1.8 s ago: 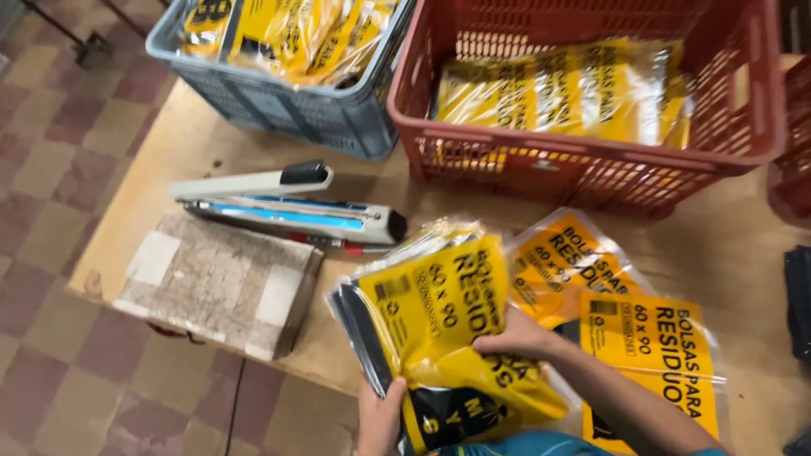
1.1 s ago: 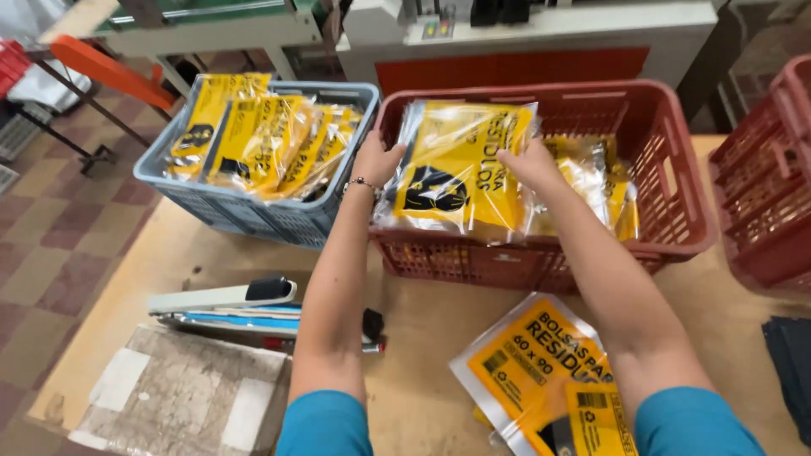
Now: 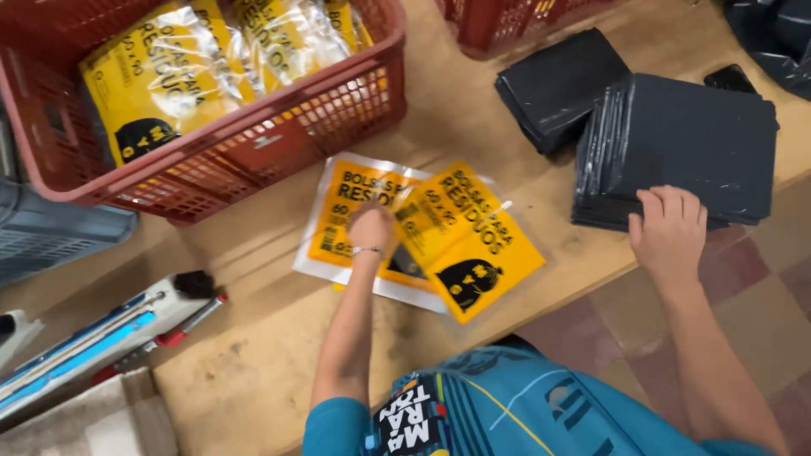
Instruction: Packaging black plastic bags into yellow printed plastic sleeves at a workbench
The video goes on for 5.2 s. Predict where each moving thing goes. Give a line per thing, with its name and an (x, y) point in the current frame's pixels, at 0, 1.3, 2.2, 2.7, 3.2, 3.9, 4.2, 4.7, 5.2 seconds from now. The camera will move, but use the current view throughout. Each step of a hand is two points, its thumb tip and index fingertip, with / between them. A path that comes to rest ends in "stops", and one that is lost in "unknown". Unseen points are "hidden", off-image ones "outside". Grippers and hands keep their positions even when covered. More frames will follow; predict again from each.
folded black plastic bags: (697, 146) (535, 235) (522, 256) (539, 251) (557, 232) (505, 251) (490, 274) (482, 274) (517, 286)
yellow printed plastic sleeve: (361, 228) (361, 228) (361, 228) (381, 221) (376, 225) (379, 221) (375, 222) (386, 224) (469, 243)
left hand: (383, 217)/(380, 220) (485, 364)/(485, 373) (500, 349)/(489, 359) (452, 272)/(450, 267) (430, 242)/(429, 249) (455, 230)/(430, 225) (442, 231)/(444, 232) (423, 307)/(416, 302) (493, 332)/(476, 322)
right hand: (640, 215)/(641, 196) (514, 281)/(502, 278) (525, 246)/(538, 212) (552, 232)/(553, 220) (571, 220)/(563, 209) (519, 234)/(510, 226) (482, 253)/(471, 242) (470, 215)/(483, 221) (535, 245)/(544, 255)

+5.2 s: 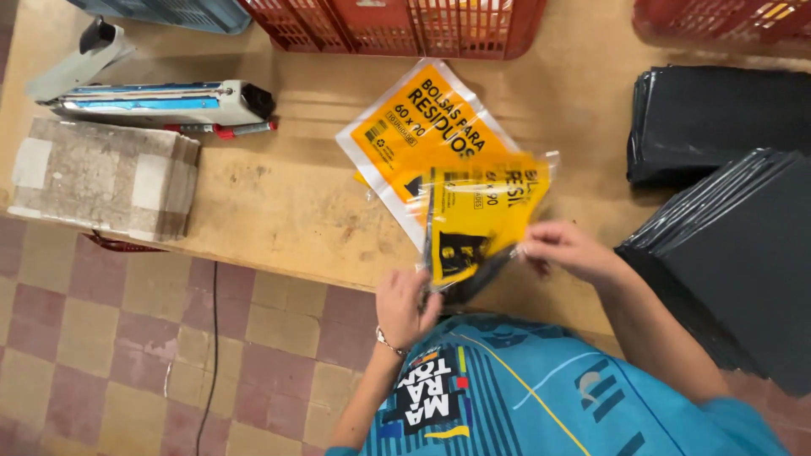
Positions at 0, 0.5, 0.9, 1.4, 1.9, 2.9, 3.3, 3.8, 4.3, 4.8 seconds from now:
folded black plastic bags: (479, 272) (432, 190) hidden hidden hidden hidden hidden hidden hidden hidden
yellow printed plastic sleeve: (482, 215) (433, 170) (255, 160) (284, 205) stops
folded black plastic bags: hidden hidden hidden hidden (757, 260) (769, 260) (518, 266) (512, 268) (524, 270) (536, 249)
yellow printed plastic sleeve: hidden (479, 231) (476, 202) (465, 200) (455, 146) (420, 150) (421, 151) (422, 151) (425, 149) (428, 148)
left hand: (438, 297)/(431, 279) (375, 171)/(377, 160) (208, 179)/(210, 187) (462, 249)/(473, 219) (421, 154)/(398, 135) (434, 186)/(427, 190) (447, 192)/(441, 190) (460, 202)/(448, 194) (455, 190)/(453, 189) (458, 192)/(454, 193)
right hand: (521, 249)/(523, 263) (504, 181)/(494, 190) (521, 203)/(556, 180) (483, 153)/(494, 141) (692, 302)/(722, 278) (690, 282)/(684, 265) (485, 281)/(488, 271) (532, 263)/(551, 249) (545, 269)/(550, 262) (562, 255)/(562, 254)

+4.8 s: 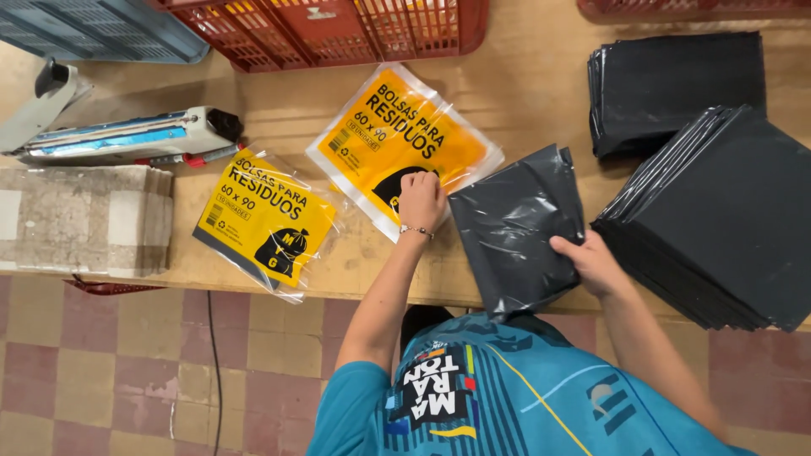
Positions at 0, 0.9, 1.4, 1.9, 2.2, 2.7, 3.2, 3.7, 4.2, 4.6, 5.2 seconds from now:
folded black plastic bags: (520, 234) (460, 241) (475, 293) (404, 204) hidden hidden hidden hidden hidden hidden hidden
yellow printed plastic sleeve: (403, 149) (398, 146) (459, 233) (403, 188) (256, 177) (269, 209) stops
folded black plastic bags: hidden hidden hidden hidden (735, 200) (655, 218) (513, 253) (513, 259) (519, 225) (491, 229) (468, 236)
left hand: (437, 189)/(434, 190) (402, 223)/(394, 204) (430, 320)/(428, 308) (340, 230)/(344, 202) (236, 230)/(235, 211) (408, 214)/(407, 204) (434, 192)/(427, 189) (433, 183)/(432, 188) (441, 189)/(433, 189) (444, 184)/(435, 182) (404, 220)/(394, 206)
right hand: (545, 237)/(545, 236) (480, 159)/(486, 167) (527, 293)/(540, 301) (561, 226)/(560, 212) (677, 252)/(701, 227) (591, 252)/(589, 248) (518, 243)/(536, 200) (531, 245)/(541, 233) (547, 212)/(546, 204) (509, 223)/(512, 213) (486, 151)/(485, 159)

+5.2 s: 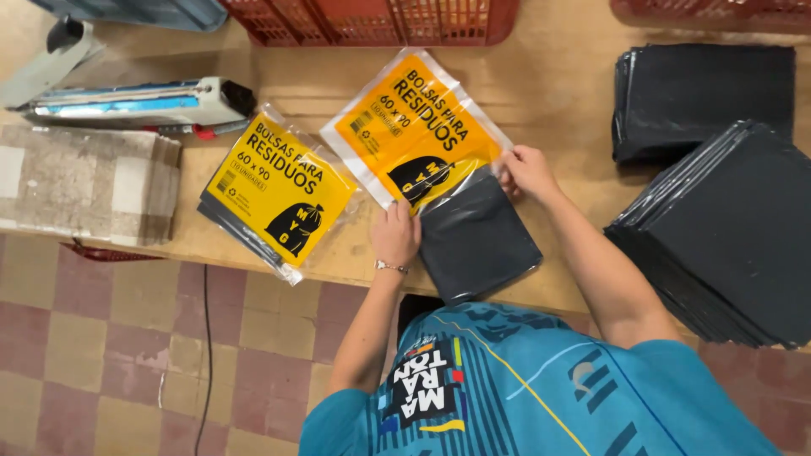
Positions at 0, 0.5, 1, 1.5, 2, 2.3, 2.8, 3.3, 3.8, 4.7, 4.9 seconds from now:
folded black plastic bags: (479, 238) (482, 289) (428, 207) hidden hidden hidden hidden hidden hidden hidden hidden
yellow printed plastic sleeve: (416, 137) (474, 224) (433, 186) (266, 176) (281, 193) stops
folded black plastic bags: hidden hidden hidden (706, 230) (573, 256) (524, 264) (527, 267) (537, 234) (483, 243) (467, 242) (467, 242)
left hand: (415, 217)/(407, 202) (434, 309)/(431, 299) (366, 206)/(372, 194) (277, 207)/(283, 211) (449, 220)/(438, 201) (444, 195)/(439, 200) (447, 199)/(437, 193) (449, 189)/(440, 191) (459, 192)/(455, 192) (413, 245)/(410, 237) (417, 248)/(415, 239)
right hand: (504, 153)/(501, 161) (531, 278)/(538, 291) (610, 233)/(608, 234) (702, 262)/(703, 261) (513, 275)/(516, 273) (527, 251)/(545, 215) (544, 263)/(555, 253) (565, 227)/(561, 223) (495, 210)/(496, 202) (497, 163)/(506, 161) (486, 165)/(512, 158)

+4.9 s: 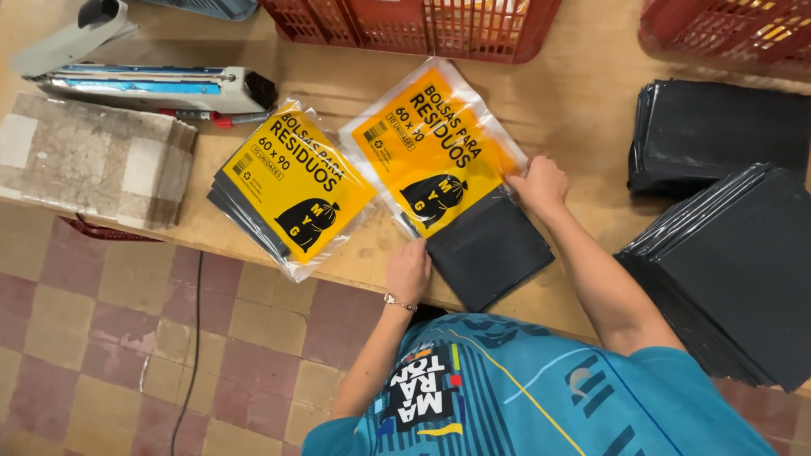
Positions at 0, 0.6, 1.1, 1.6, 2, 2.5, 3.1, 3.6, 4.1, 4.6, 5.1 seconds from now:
yellow printed plastic sleeve: (433, 149) (469, 193) (505, 238) (304, 166) (283, 174) stops
folded black plastic bags: hidden hidden hidden (733, 265) (772, 266) (731, 266) (525, 268) (531, 271) (548, 252) (495, 246) (497, 257)
yellow printed plastic sleeve: hidden (439, 152) (439, 152) (439, 152) (439, 152) (439, 148) (436, 145) (440, 146) (440, 146) (441, 144) (455, 177)
left hand: (425, 254)/(424, 245) (447, 287)/(449, 280) (504, 316)/(473, 248) (244, 198)/(253, 194) (334, 213)/(328, 212) (459, 221)/(454, 203) (463, 199)/(455, 197) (462, 199)/(458, 196) (473, 196)/(469, 197) (479, 203)/(478, 200) (434, 265)/(429, 265)
right hand: (502, 178)/(528, 173) (543, 236)/(554, 227) (554, 259)/(553, 252) (674, 297)/(710, 266) (711, 296)/(708, 287) (620, 287)/(611, 267) (543, 264)/(573, 236) (558, 270)/(558, 262) (580, 255)/(582, 260) (517, 203)/(525, 199) (532, 213)/(539, 218)

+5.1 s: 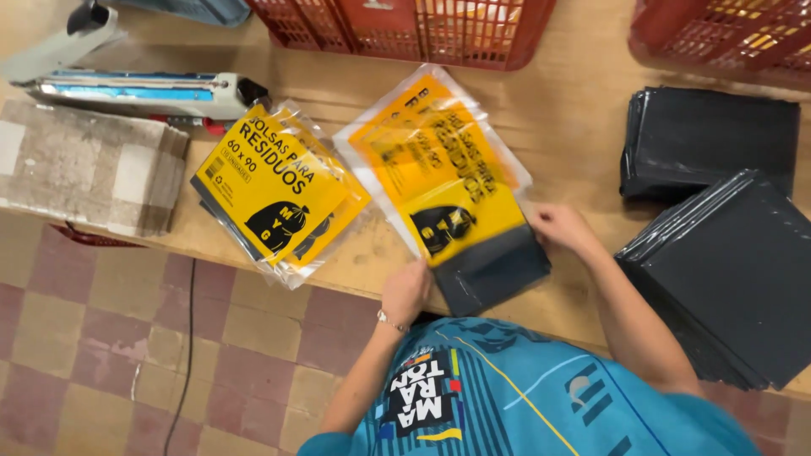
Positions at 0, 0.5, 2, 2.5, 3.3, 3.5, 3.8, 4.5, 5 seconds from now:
yellow printed plastic sleeve: (450, 184) (516, 237) (282, 178) stops
folded black plastic bags: hidden hidden (733, 261) (603, 271) (520, 281) (527, 283) (543, 259) (484, 260) (484, 262)
yellow printed plastic sleeve: hidden (465, 173) (438, 146) (429, 150) (429, 150) (431, 150) (434, 150) (437, 150) (454, 167)
left hand: (429, 272)/(424, 272) (495, 325)/(472, 257) (466, 205)/(441, 158) (466, 214)/(455, 203) (455, 190)/(454, 194) (455, 196)/(456, 201) (461, 194)/(457, 197) (465, 196)/(466, 195) (412, 241)/(410, 235)
right hand: (526, 220)/(533, 225) (533, 278)/(535, 294) (712, 306)/(701, 289) (550, 299)/(542, 280) (538, 274)/(557, 262) (548, 273)/(548, 267) (578, 257)/(578, 262) (501, 239)/(496, 228) (519, 215)/(522, 217)

